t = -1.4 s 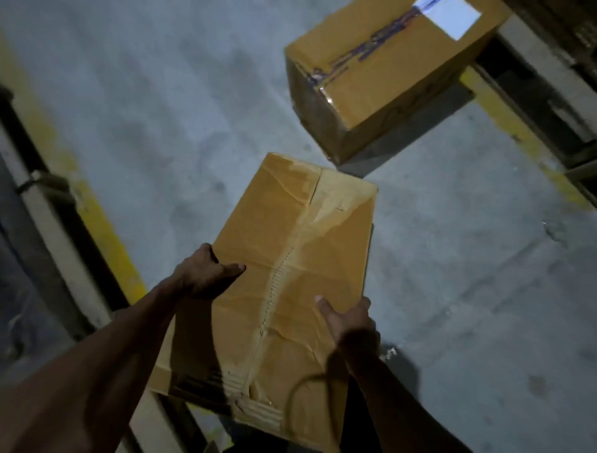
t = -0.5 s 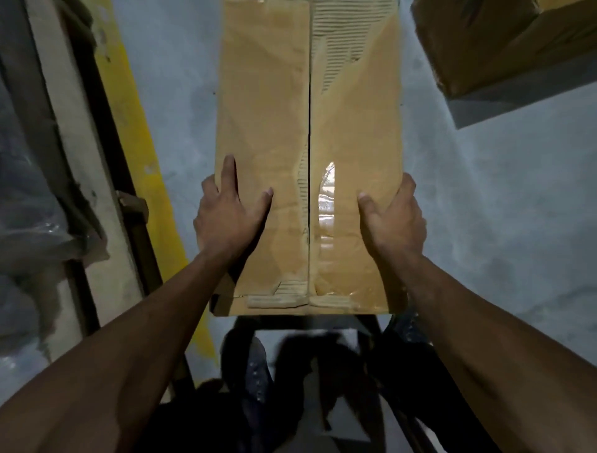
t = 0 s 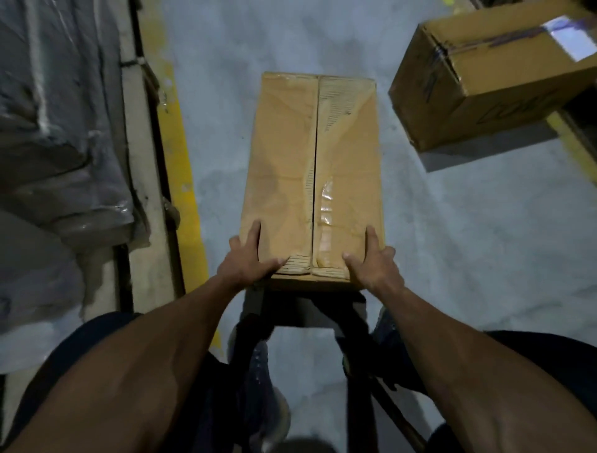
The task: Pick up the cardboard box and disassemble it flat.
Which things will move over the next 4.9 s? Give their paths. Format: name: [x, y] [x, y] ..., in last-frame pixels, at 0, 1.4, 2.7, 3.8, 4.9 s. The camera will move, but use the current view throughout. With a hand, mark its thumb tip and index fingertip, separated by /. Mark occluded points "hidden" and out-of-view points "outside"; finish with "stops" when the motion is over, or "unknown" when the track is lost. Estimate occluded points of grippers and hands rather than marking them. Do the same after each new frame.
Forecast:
brown boAt cardboard box with torn flap surface: [314, 182] [334, 246] [380, 170] [359, 290] [318, 215]
left hand: [286, 260]/[254, 220] [307, 252]/[247, 212] [295, 276]/[256, 159] [289, 153]/[125, 51] [256, 199]/[213, 207]
right hand: [343, 250]/[373, 225] [389, 248]/[429, 209] [416, 286]/[498, 195] [462, 186]/outside [385, 213]/[407, 202]

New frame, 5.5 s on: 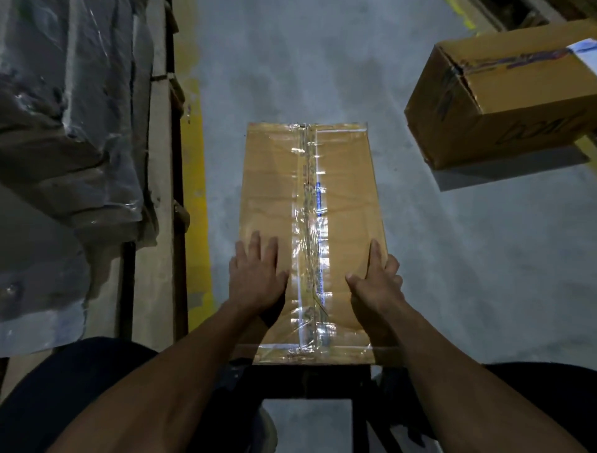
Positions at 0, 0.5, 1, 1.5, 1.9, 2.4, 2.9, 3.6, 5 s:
brown boAt cardboard box with torn flap surface: [311, 243] [311, 241] [280, 244] [298, 245] [310, 242] [307, 215] [306, 214] [319, 219] [301, 224]
left hand: [286, 266]/[271, 235] [326, 284]/[307, 269] [221, 272]/[223, 248] [254, 269]/[229, 258] [245, 262]/[241, 263] [245, 247]/[241, 250] [244, 250]/[240, 254] [244, 248]/[240, 253] [312, 265]/[296, 280]
right hand: [348, 272]/[378, 239] [348, 274]/[376, 242] [349, 274]/[377, 242] [347, 272]/[377, 240] [346, 270]/[375, 238] [313, 239]/[314, 214] [302, 248]/[319, 245] [378, 228]/[395, 229] [388, 265]/[390, 273]

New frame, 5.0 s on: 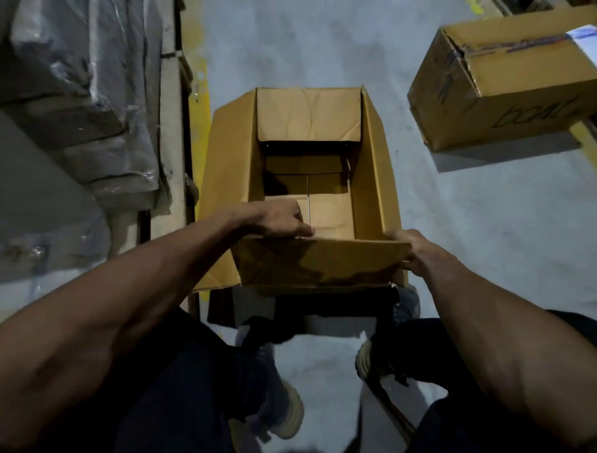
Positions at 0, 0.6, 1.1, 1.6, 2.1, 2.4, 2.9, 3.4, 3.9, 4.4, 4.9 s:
brown boAt cardboard box with torn flap surface: [306, 191] [302, 201] [297, 223] [298, 236] [300, 213] [302, 200] [303, 179] [304, 192] [303, 208] [311, 219] [319, 212]
left hand: [315, 225]/[301, 238] [328, 304]/[315, 293] [320, 339]/[308, 328] [331, 260]/[315, 259] [298, 146]/[299, 152] [292, 126]/[291, 128] [313, 113]/[305, 87] [315, 116]/[307, 106] [255, 189]/[228, 169] [250, 226]/[241, 227] [247, 205]/[239, 209]
right hand: [384, 231]/[385, 240] [372, 245]/[382, 239] [376, 283]/[383, 274] [363, 232]/[375, 226] [363, 179]/[374, 167] [361, 180]/[370, 170] [359, 177]/[370, 164] [359, 179]/[370, 165] [363, 177]/[374, 168] [369, 229]/[378, 223] [393, 213]/[396, 209]

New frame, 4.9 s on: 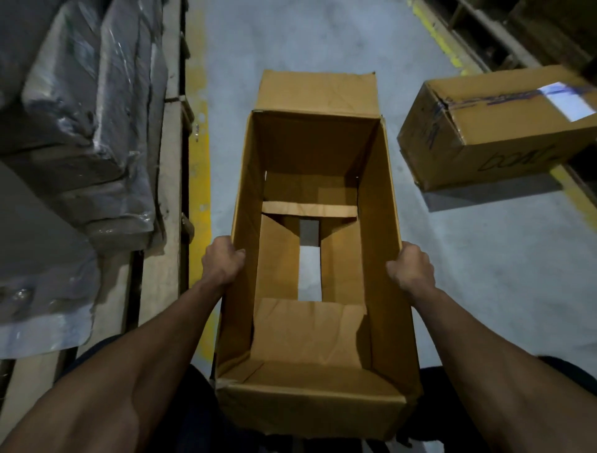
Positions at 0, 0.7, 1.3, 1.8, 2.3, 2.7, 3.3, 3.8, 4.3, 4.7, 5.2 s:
brown boAt cardboard box with torn flap surface: [315, 257] [337, 234] [320, 224] [314, 226] [330, 225] [352, 219] [421, 244] [434, 247] [391, 215] [362, 164] [357, 143]
left hand: [243, 249]/[235, 253] [238, 225]/[229, 226] [339, 314]/[332, 289] [342, 325]/[324, 330] [298, 224]/[289, 175] [250, 216]/[241, 189] [330, 282]/[330, 250] [393, 307]/[373, 266] [359, 244]/[347, 244] [353, 148]/[324, 168] [308, 105]/[302, 122]
right hand: [390, 260]/[393, 255] [443, 249]/[442, 249] [428, 227]/[433, 226] [427, 217]/[429, 205] [429, 223]/[436, 222] [455, 223]/[460, 218] [500, 226]/[495, 222] [481, 221]/[480, 210] [429, 185]/[456, 175] [399, 271]/[403, 282] [434, 246]/[423, 250]

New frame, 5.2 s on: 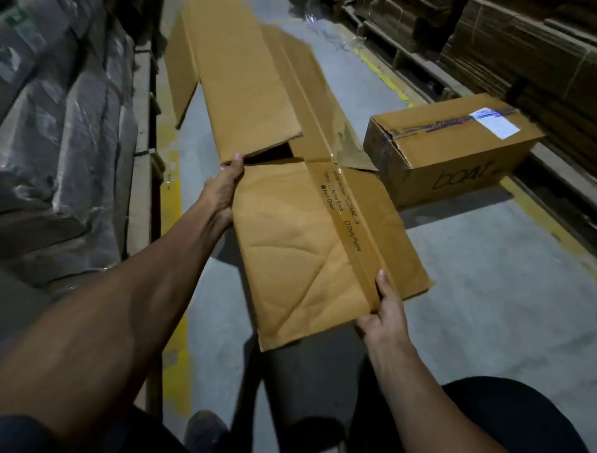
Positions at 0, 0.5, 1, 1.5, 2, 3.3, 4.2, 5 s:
brown boAt cardboard box with torn flap surface: [294, 182] [290, 245] [282, 239] [295, 226] [288, 236] [267, 70] outside outside
left hand: [246, 155]/[246, 168] [243, 281]/[269, 296] [221, 328]/[250, 348] [144, 325]/[202, 326] [129, 274]/[177, 281] outside unknown
right hand: [375, 266]/[371, 271] [341, 272]/[343, 271] [339, 265]/[347, 257] [352, 249]/[362, 241] [355, 271]/[367, 262] [416, 75]/[415, 95] outside outside

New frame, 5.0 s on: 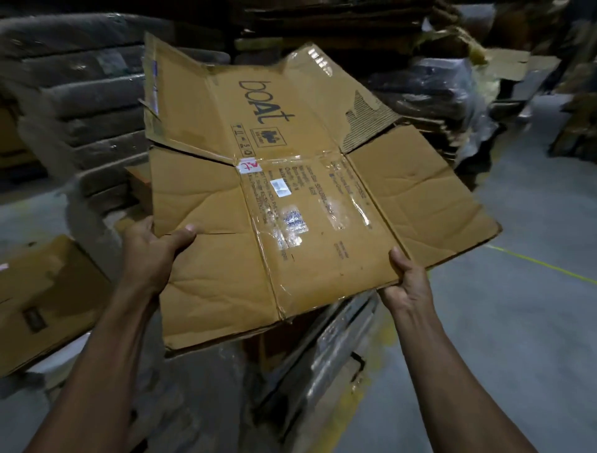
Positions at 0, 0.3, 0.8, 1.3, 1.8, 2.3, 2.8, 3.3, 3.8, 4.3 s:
brown boAt cardboard box with torn flap surface: [294, 182] [268, 167] [263, 199] [254, 190] [250, 186] [239, 185] [239, 185] hidden hidden hidden
left hand: [198, 225]/[187, 210] [211, 199]/[201, 193] [228, 223]/[219, 236] [256, 219]/[228, 211] [276, 228]/[261, 212] [287, 223]/[276, 211] [357, 269]/[356, 266] [518, 428]/[509, 409] outside outside
right hand: [386, 250]/[385, 244] [352, 198]/[352, 198] [331, 202]/[339, 204] [316, 198]/[336, 186] [293, 206]/[296, 194] [316, 215]/[321, 209] [399, 289]/[407, 291] outside outside outside

